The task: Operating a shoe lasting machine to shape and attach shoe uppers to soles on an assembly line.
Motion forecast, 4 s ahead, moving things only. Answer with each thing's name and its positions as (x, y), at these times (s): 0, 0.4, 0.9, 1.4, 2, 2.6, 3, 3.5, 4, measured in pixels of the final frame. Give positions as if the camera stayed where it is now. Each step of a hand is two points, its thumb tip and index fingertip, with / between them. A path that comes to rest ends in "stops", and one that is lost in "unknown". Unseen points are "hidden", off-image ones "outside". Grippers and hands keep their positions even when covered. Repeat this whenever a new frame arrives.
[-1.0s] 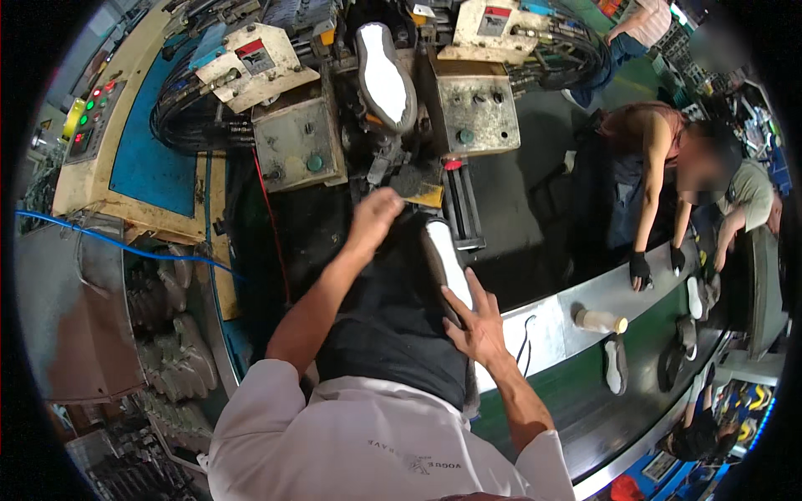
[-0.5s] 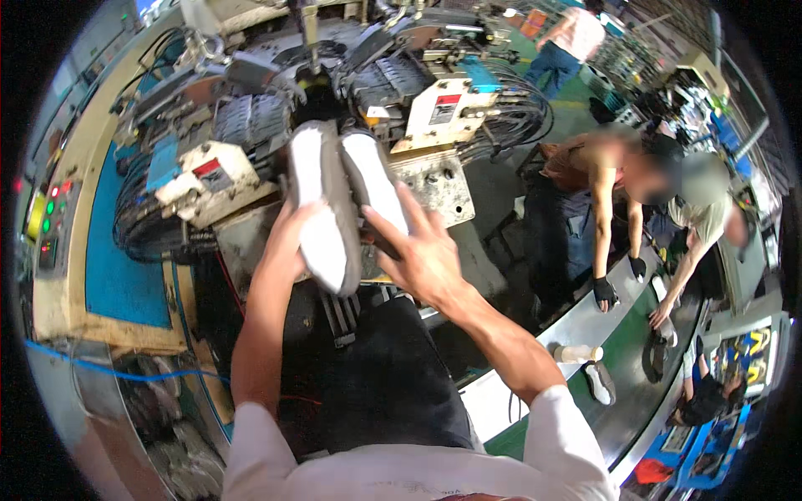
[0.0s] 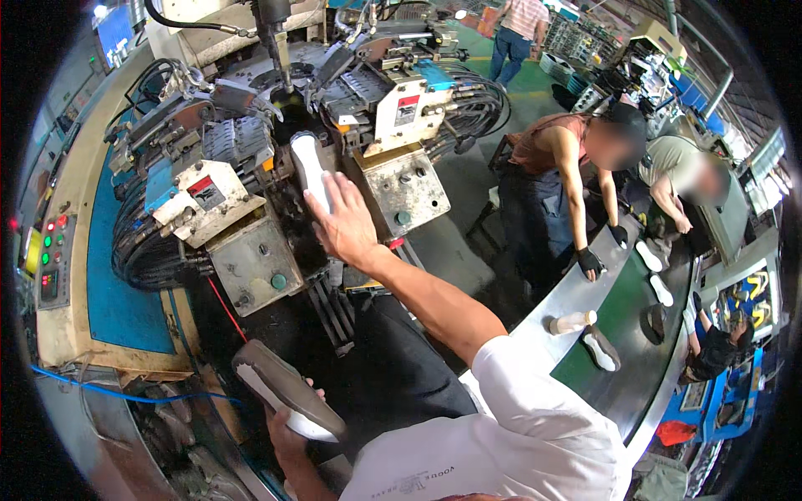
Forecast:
grey-brown lasted shoe with white insole: (288, 391) (307, 373) (326, 347) (332, 363) (357, 406) outside outside hidden hidden
grey-brown lasted shoe with white insole: (312, 169) (297, 147) (284, 116) (302, 133) stops
left hand: (275, 407)/(284, 375) (277, 371)/(314, 357) (304, 335)/(324, 332) (314, 354)/(333, 344) (346, 417)/(349, 390) outside outside (345, 375)/(343, 362) (456, 359)/(459, 353)
right hand: (318, 227)/(306, 193) (302, 189)/(294, 162) (288, 148)/(282, 127) (303, 220)/(301, 200) (334, 343)/(326, 341) (342, 359)/(338, 354) (356, 353)/(354, 351) (447, 335)/(444, 328) (573, 432)/(587, 427)

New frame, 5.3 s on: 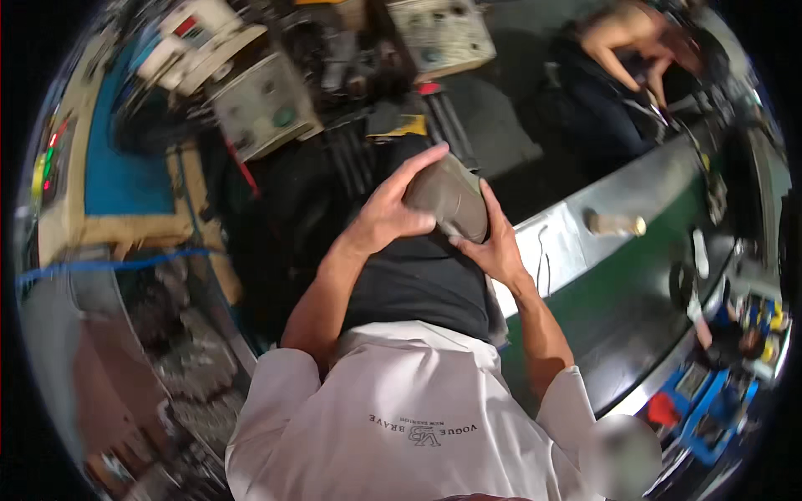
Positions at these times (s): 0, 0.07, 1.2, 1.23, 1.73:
grey-brown lasted shoe with white insole: outside outside outside outside (246, 119)
grey-brown lasted shoe with white insole: (447, 198) (424, 205) (459, 164) (462, 149) outside
left hand: (437, 207)/(437, 148) (407, 242)/(404, 150) (328, 80)/(318, 76) (318, 49)/(301, 49) (260, 154)/(259, 127)
right hand: (454, 247)/(479, 187) (440, 236)/(459, 174) (456, 227)/(447, 188) (461, 212)/(454, 171) (330, 34)/outside

